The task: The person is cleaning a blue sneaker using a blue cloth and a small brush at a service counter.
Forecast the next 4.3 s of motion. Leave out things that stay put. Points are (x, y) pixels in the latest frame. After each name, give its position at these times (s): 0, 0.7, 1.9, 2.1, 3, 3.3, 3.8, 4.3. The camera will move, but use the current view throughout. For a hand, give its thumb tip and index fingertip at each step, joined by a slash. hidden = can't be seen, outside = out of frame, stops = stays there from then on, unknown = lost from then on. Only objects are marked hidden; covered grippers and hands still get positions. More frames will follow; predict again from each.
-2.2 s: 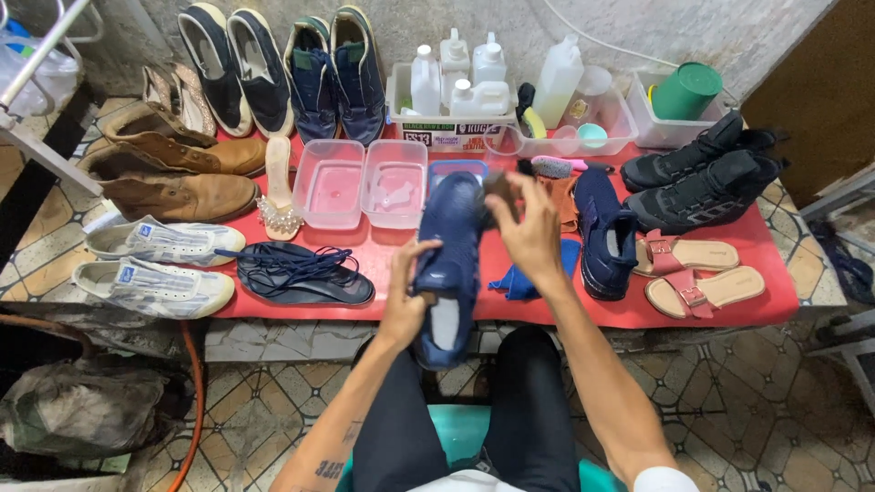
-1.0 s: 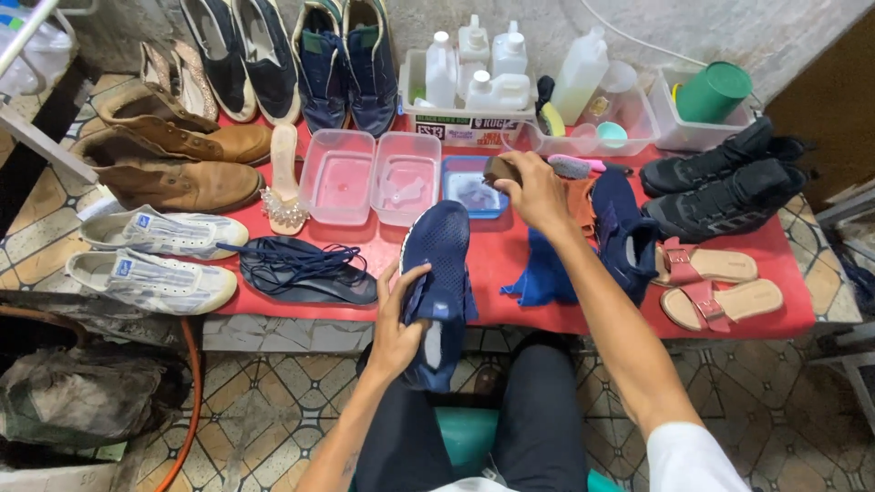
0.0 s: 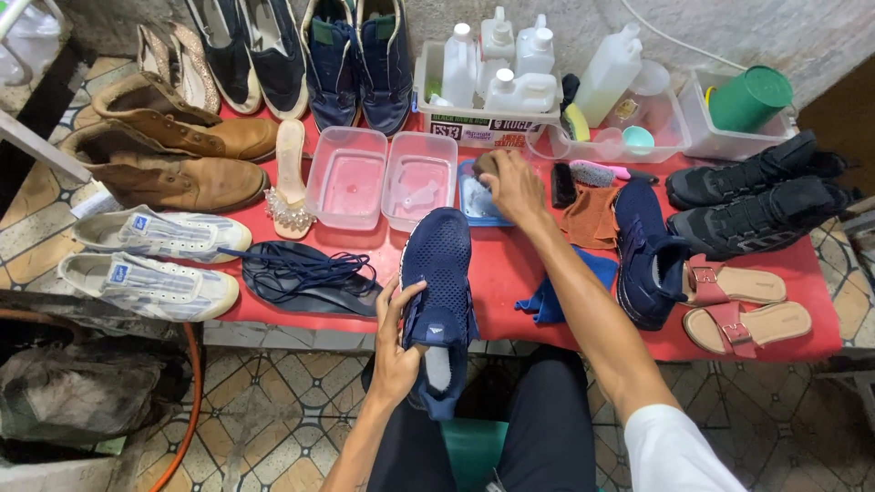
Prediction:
navy blue knit sneaker: (439, 307) (457, 313) (474, 294) (464, 292) (479, 308) (481, 304) (485, 312) (488, 305)
small wooden brush: (485, 165) (509, 187) (485, 267) (486, 292) (486, 316) (477, 318) (490, 301) (483, 329)
left hand: (432, 331)/(424, 286) (444, 346)/(446, 291) (471, 328)/(452, 286) (455, 322)/(440, 277) (463, 342)/(454, 267) (459, 341)/(454, 266) (459, 346)/(454, 267) (460, 333)/(453, 259)
right hand: (480, 177)/(491, 162) (512, 200)/(504, 170) (481, 292)/(488, 255) (488, 309)/(488, 275) (497, 311)/(479, 301) (497, 311)/(473, 300) (503, 296)/(485, 283) (497, 326)/(470, 310)

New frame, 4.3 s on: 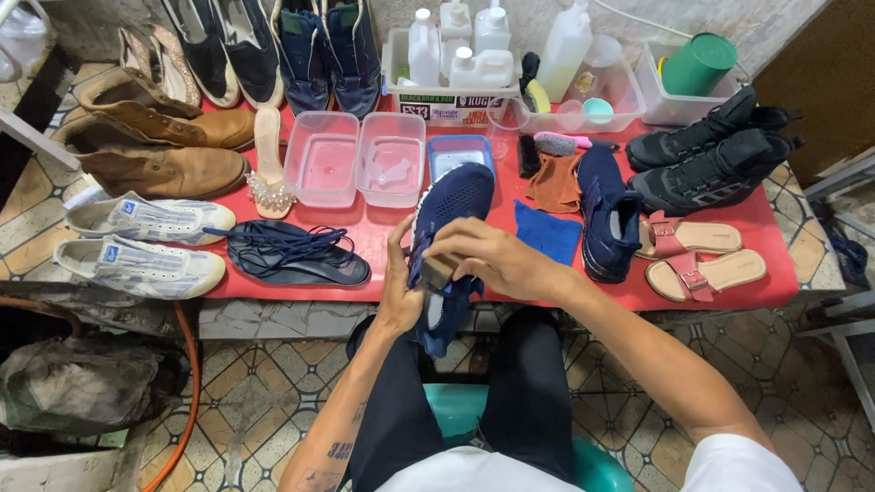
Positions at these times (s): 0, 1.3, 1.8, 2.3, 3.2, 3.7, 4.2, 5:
navy blue knit sneaker: (448, 253) (448, 237) (448, 240) (445, 246) (443, 236) (440, 233) (436, 238) (449, 253)
small wooden brush: (439, 268) (452, 250) (472, 202) (467, 237) (454, 221) (446, 255) (457, 252) (453, 238)
left hand: (425, 282)/(412, 212) (433, 270)/(420, 202) (434, 285)/(415, 205) (427, 287)/(411, 209) (428, 268)/(416, 195) (424, 270)/(407, 193) (412, 272)/(395, 190) (430, 283)/(433, 218)
right hand: (451, 264)/(426, 252) (448, 266)/(436, 237) (448, 243)/(442, 195) (459, 281)/(448, 232) (449, 258)/(441, 215) (444, 278)/(432, 235) (458, 289)/(441, 245) (447, 269)/(440, 228)

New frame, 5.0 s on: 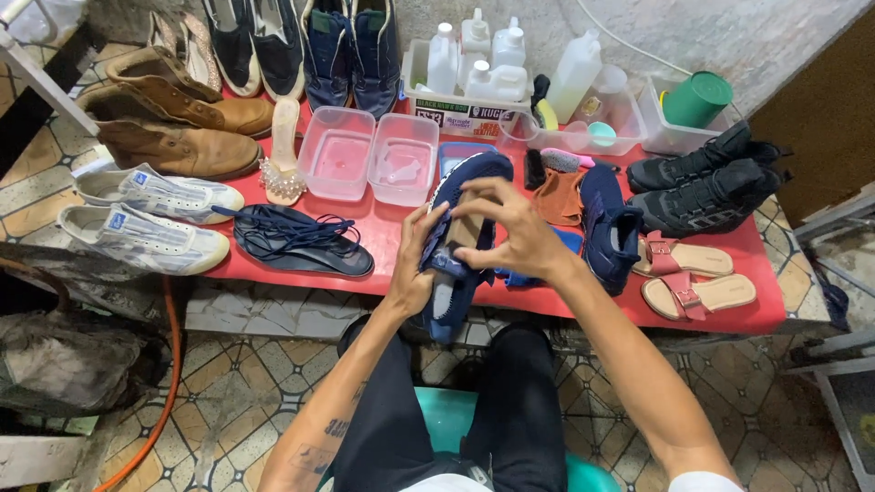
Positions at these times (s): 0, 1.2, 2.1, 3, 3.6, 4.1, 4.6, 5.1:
navy blue knit sneaker: (459, 243) (457, 249) (448, 205) (455, 211) (449, 220) (453, 217) (451, 212) (463, 222)
small wooden brush: (466, 225) (455, 255) (476, 197) (459, 221) (469, 236) (455, 237) (478, 208) (489, 193)
left hand: (438, 273)/(447, 207) (438, 277)/(445, 209) (439, 232)/(421, 172) (427, 247)/(440, 181) (424, 257)/(436, 190) (432, 246)/(442, 185) (427, 244)/(433, 179) (442, 252)/(447, 187)
right hand: (458, 256)/(454, 215) (451, 271)/(447, 233) (468, 237)/(463, 199) (450, 249)/(445, 209) (458, 266)/(453, 229) (444, 254)/(443, 216) (468, 244)/(462, 207) (469, 231)/(473, 193)

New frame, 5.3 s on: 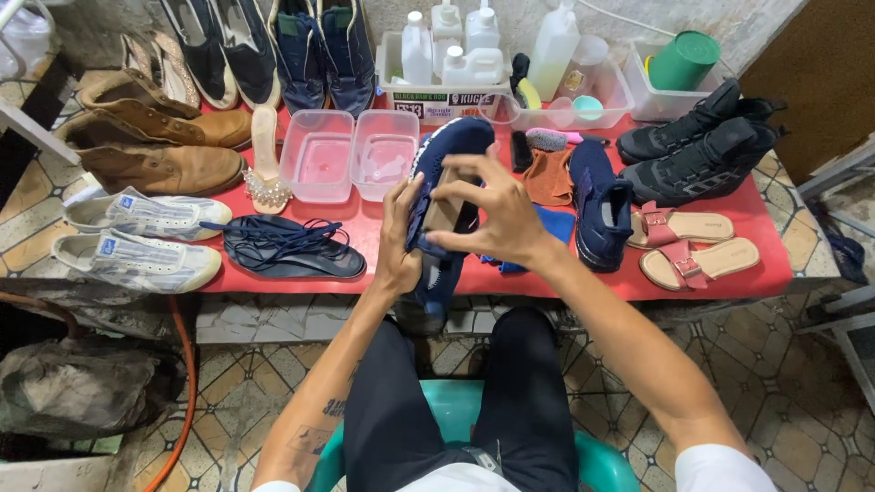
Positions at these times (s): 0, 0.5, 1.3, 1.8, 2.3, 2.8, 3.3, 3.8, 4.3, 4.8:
navy blue knit sneaker: (442, 215) (447, 211) (442, 192) (446, 207) (398, 202) (393, 207) (409, 211) (436, 232) (429, 232) (434, 228)
small wooden brush: (446, 205) (460, 182) (453, 216) (447, 209) (478, 205) (470, 223) stops
blue cloth: (547, 232) (547, 232) (547, 232) (547, 232) (547, 232) (547, 232) (539, 221) (442, 166) (434, 180) (437, 173)
left hand: (424, 241)/(423, 178) (417, 239)/(430, 181) (411, 220)/(420, 168) (417, 232)/(418, 181) (367, 227)/(364, 186) (387, 226)/(354, 186) (394, 240)/(366, 190) (418, 262)/(408, 201) (413, 259)/(400, 202) (420, 261)/(408, 200)
right hand: (432, 237)/(432, 198) (441, 213)/(451, 173) (439, 242)/(445, 200) (432, 231)/(443, 195) (465, 221)/(479, 193) (483, 241)/(499, 210) (560, 213)/(561, 203) (476, 203)/(466, 176) (469, 202)/(456, 201) (470, 218)/(442, 175)

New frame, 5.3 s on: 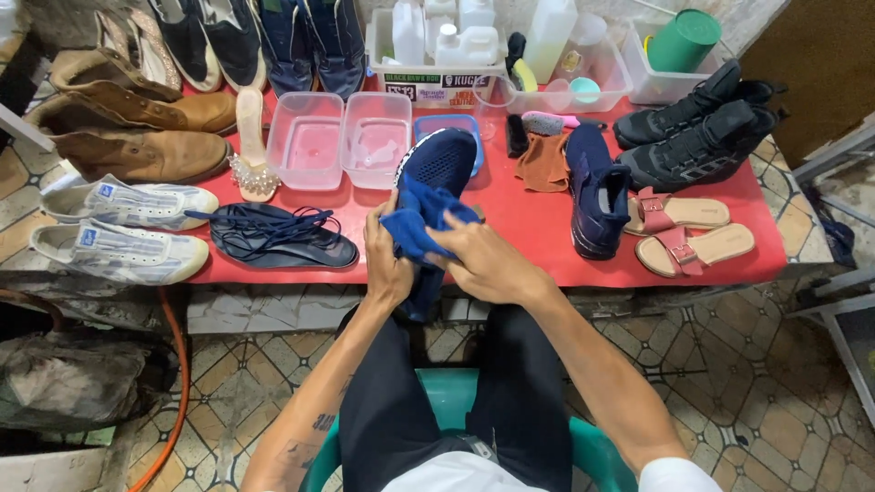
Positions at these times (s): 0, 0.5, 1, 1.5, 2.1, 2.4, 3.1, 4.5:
blue cloth: (427, 221) (499, 142) (421, 225) (427, 219) (487, 194) (432, 193) (413, 241) (424, 205)
left hand: (408, 257)/(396, 192) (416, 256)/(396, 197) (406, 228)/(389, 185) (420, 237)/(401, 196) (404, 255)/(382, 200) (418, 250)/(398, 203) (414, 246)/(420, 226) (422, 255)/(404, 214)
right hand: (438, 259)/(420, 254) (484, 190)/(478, 197) (406, 262)/(407, 232) (419, 231)/(432, 201) (495, 167)/(496, 183) (450, 229)/(430, 186) (425, 265)/(416, 227) (453, 235)/(429, 214)

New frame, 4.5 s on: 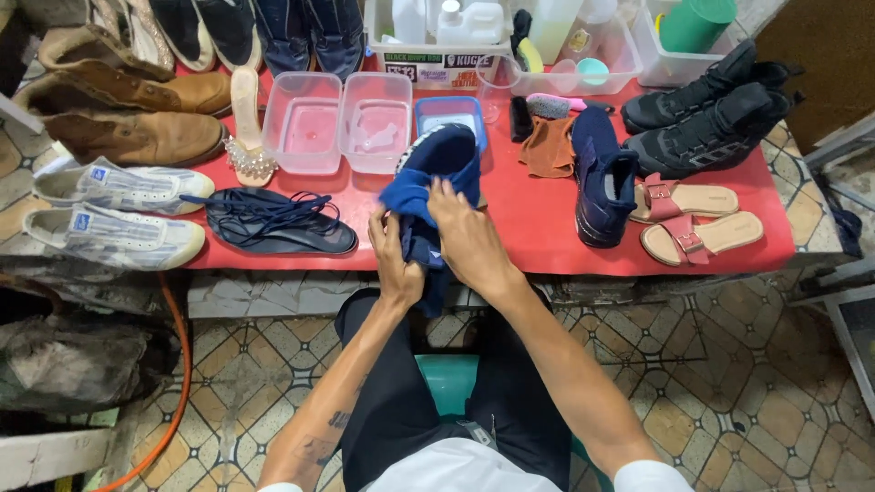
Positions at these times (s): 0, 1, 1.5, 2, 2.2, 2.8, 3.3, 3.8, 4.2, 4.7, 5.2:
navy blue knit sneaker: (431, 219) (434, 223) (444, 229) (410, 246) (400, 246) (406, 225) (441, 215) (440, 216) (439, 212) (444, 209) (436, 213)
small wooden brush: (470, 204) (470, 204) (470, 204) (470, 204) (470, 204) (472, 125) (439, 110) (434, 113) (442, 89) (467, 152) (450, 159)
blue cloth: (424, 191) (424, 204) (440, 210) (523, 174) (500, 162) stops
left hand: (422, 242)/(404, 200) (425, 245)/(406, 202) (433, 246)/(413, 202) (411, 268)/(382, 227) (399, 272)/(372, 229) (393, 269)/(394, 204) (409, 242)/(440, 201) (411, 254)/(437, 196) (410, 244)/(436, 191) (407, 237)/(427, 190) (409, 235)/(425, 189)
right hand: (454, 222)/(430, 200) (455, 228)/(435, 195) (482, 245)/(458, 245) (546, 198)/(536, 180) (509, 221)/(526, 186) (480, 152)/(479, 128) (454, 135)/(449, 115) (447, 138)/(443, 117) (453, 116)/(458, 90) (477, 186)/(480, 156) (464, 189)/(463, 162)

